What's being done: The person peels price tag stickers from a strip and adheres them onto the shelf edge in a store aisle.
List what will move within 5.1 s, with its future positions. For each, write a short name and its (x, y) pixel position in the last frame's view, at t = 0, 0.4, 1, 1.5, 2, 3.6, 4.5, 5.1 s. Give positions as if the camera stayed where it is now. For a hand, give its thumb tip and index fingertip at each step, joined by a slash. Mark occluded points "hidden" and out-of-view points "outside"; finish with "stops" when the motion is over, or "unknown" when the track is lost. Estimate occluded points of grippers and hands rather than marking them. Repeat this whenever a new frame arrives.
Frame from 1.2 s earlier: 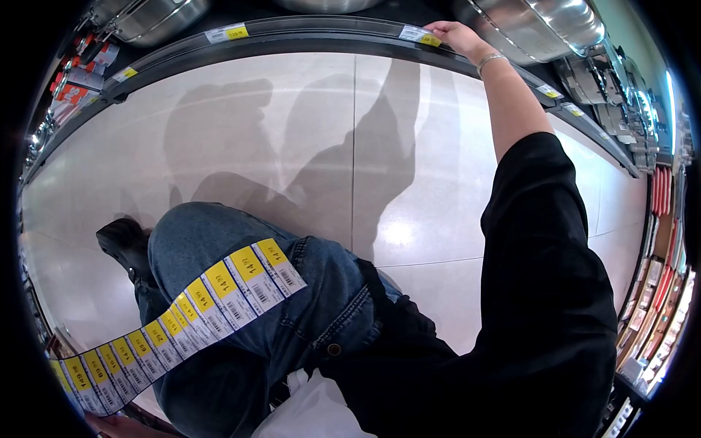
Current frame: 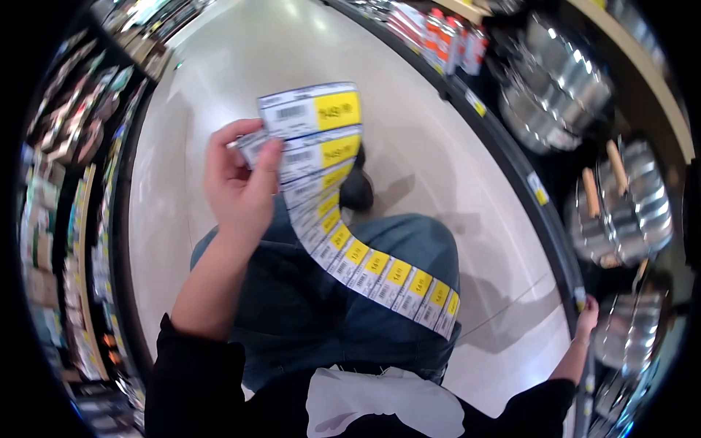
long strip of yellow and white price tags: (329, 232) (230, 242) (289, 278) (301, 282) (310, 283) (323, 285) stops
small bunch of loose price tags: (252, 148) (191, 180) (222, 240) (223, 239) (222, 237) (233, 232) (247, 213) (242, 209)
left hand: (258, 148)/(241, 126) (203, 173)/(192, 154) (210, 239)/(219, 212) (205, 236)/(217, 207) (202, 234)/(217, 203) (226, 254)/(209, 254) (223, 211)/(228, 212) (219, 211)/(223, 212)
right hand: (587, 310)/(588, 304) (476, 269)/(477, 255) (305, 233)/(304, 223) (320, 234)/(318, 216) (331, 230)/(328, 213) (349, 238)/(348, 207) (347, 235)/(349, 203) (346, 238)/(349, 209)

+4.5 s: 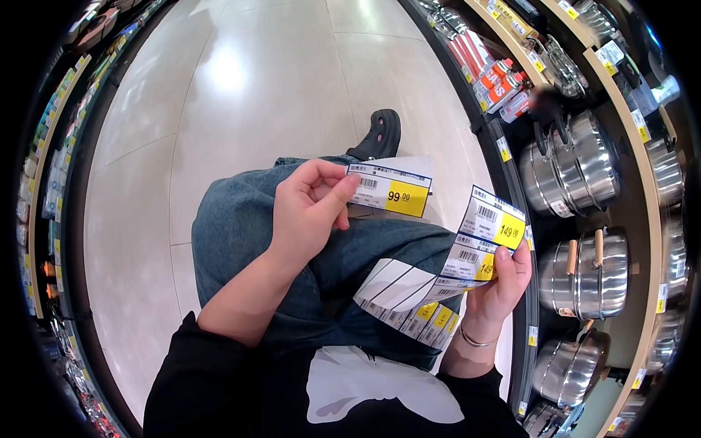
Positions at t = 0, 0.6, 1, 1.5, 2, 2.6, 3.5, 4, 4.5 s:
long strip of yellow and white price tags: (455, 283) (451, 284) (451, 284) (451, 284) (440, 275) (421, 266) (419, 264) (409, 267) (429, 287)
small bunch of loose price tags: (390, 189) (384, 183) (403, 195) (393, 190) (421, 202) (406, 216) (405, 212) (392, 204) hidden
left hand: (354, 175)/(349, 177) (344, 171)/(343, 173) (356, 206)/(353, 206) (354, 183)/(352, 182) (377, 217)/(376, 200) (381, 219)/(383, 205) (375, 206)/(372, 183) (351, 209)/(358, 187) (381, 215)/(379, 193)

